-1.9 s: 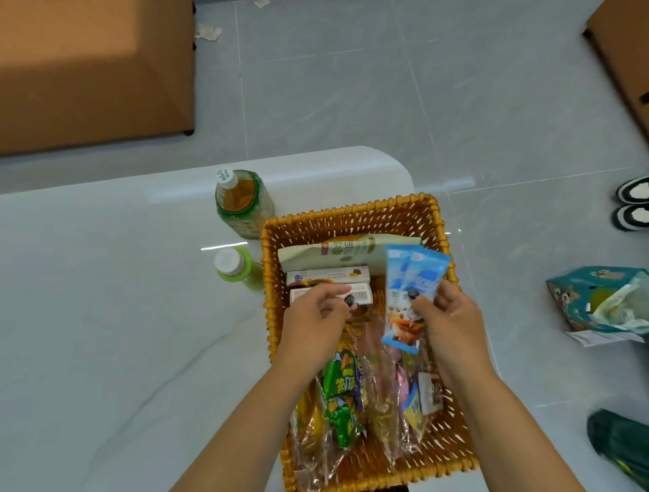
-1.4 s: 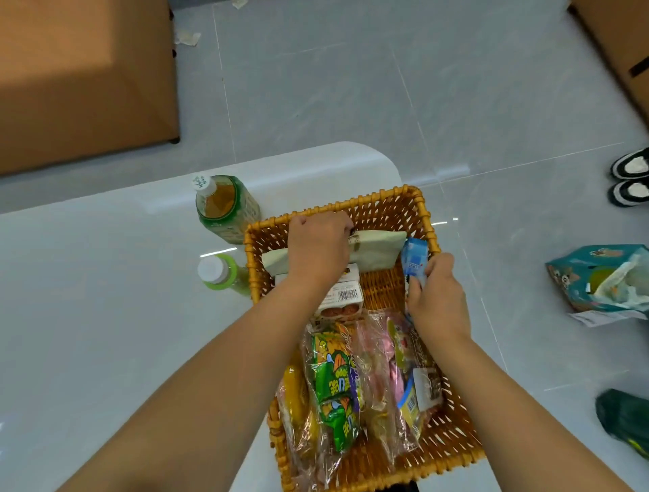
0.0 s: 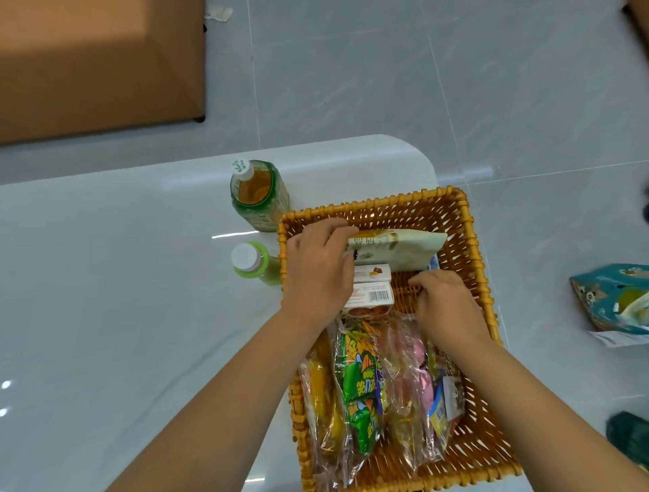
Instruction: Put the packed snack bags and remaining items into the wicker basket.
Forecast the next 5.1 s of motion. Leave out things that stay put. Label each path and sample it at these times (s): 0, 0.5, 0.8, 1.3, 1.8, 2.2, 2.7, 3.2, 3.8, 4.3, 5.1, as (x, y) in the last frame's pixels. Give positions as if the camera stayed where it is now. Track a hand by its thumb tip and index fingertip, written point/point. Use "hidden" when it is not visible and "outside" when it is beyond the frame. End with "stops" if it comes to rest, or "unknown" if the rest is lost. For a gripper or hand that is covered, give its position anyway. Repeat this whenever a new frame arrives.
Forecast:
blue Nescafe sachet: (433, 266) (435, 287) (435, 287) (435, 287) (435, 287) (435, 287) (435, 287) (435, 287) (435, 287) (435, 287) (441, 255)
light green bottle with white cap: (257, 264) (262, 260) (246, 238) (411, 237) (512, 204) (453, 216) (430, 215) (432, 212) (437, 217) (422, 203) (416, 214)
pale green snack pouch: (377, 249) (338, 250) (338, 250) (338, 250) (393, 255) (393, 254) (384, 256) (382, 258) (383, 258) (400, 266) (400, 266)
left hand: (346, 253)/(352, 228) (260, 263)/(248, 234) (263, 243)/(234, 206) (367, 235)/(358, 188) (366, 257)/(396, 230) (365, 257)/(394, 233) (366, 256)/(391, 234) (367, 255)/(392, 235) (368, 256)/(393, 238) (429, 219)/(419, 175) (423, 230)/(412, 187)
right hand: (423, 292)/(409, 276) (331, 276)/(316, 270) (301, 272)/(305, 223) (366, 254)/(395, 218) (476, 207)/(534, 183) (435, 218)/(475, 181) (411, 217)/(444, 191) (424, 210)/(460, 186) (440, 204)/(474, 195) (420, 199)/(428, 183) (426, 302)/(418, 280)

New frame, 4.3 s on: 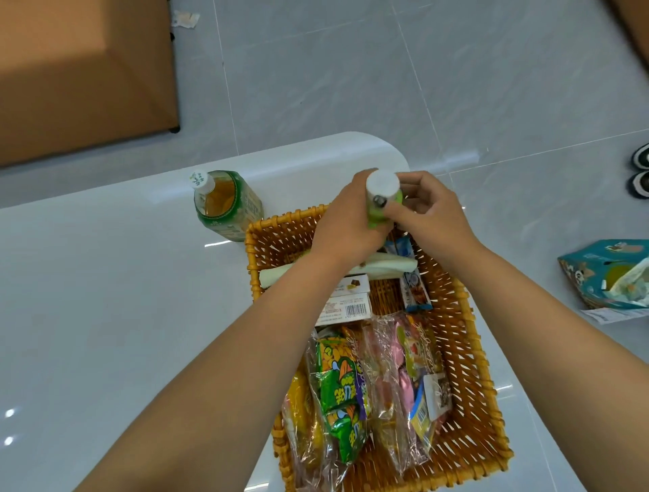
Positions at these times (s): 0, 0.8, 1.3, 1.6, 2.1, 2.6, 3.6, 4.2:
blue Nescafe sachet: (411, 283) (406, 255) (409, 255) (417, 281) stops
light green bottle with white cap: (382, 203) (376, 215) (392, 219) (407, 215) (384, 228) (398, 237) stops
tea bottle with dark green label: (227, 205) (227, 205) (227, 205) (227, 205) (227, 205) (231, 204) (351, 173) (361, 171)
left hand: (394, 217)/(381, 173) (390, 230)/(374, 186) (405, 232)/(388, 198) (415, 230)/(396, 193) (293, 210)/(293, 193) (213, 181)/(201, 174) (335, 151)/(354, 138) (291, 197)/(268, 169)
right hand: (382, 199)/(389, 180) (404, 300)/(396, 278) (400, 292)/(402, 280) (425, 276)/(421, 238) (380, 230)/(390, 189) (352, 219)/(343, 192) (436, 204)/(429, 181) (438, 230)/(432, 218)

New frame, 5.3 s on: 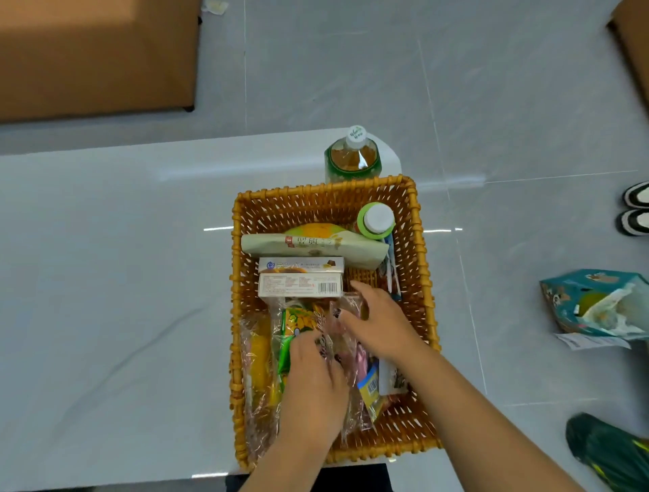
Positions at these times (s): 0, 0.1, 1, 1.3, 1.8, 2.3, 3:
clear bag of green snacks: (293, 340) (297, 347) (295, 360) (301, 351) (297, 373) (305, 372) (305, 372)
clear bag of pink assorted snacks: (363, 365) (362, 360) (348, 352) (348, 353) (346, 354) (357, 369) (357, 369)
clear bag of yellow snacks: (260, 373) (260, 373) (252, 342) (257, 353) (233, 385) (209, 426) (209, 426)
left hand: (333, 351)/(320, 320) (337, 356)/(321, 334) (276, 378)/(268, 342) (295, 377)/(280, 346) (277, 387)/(262, 379) (276, 353)/(271, 374) (300, 255)/(301, 215)
right hand: (340, 310)/(351, 274) (341, 310)/(347, 280) (355, 347)/(371, 308) (352, 354)/(375, 314) (342, 381)/(364, 330) (373, 325)/(384, 299) (364, 238)/(374, 232)

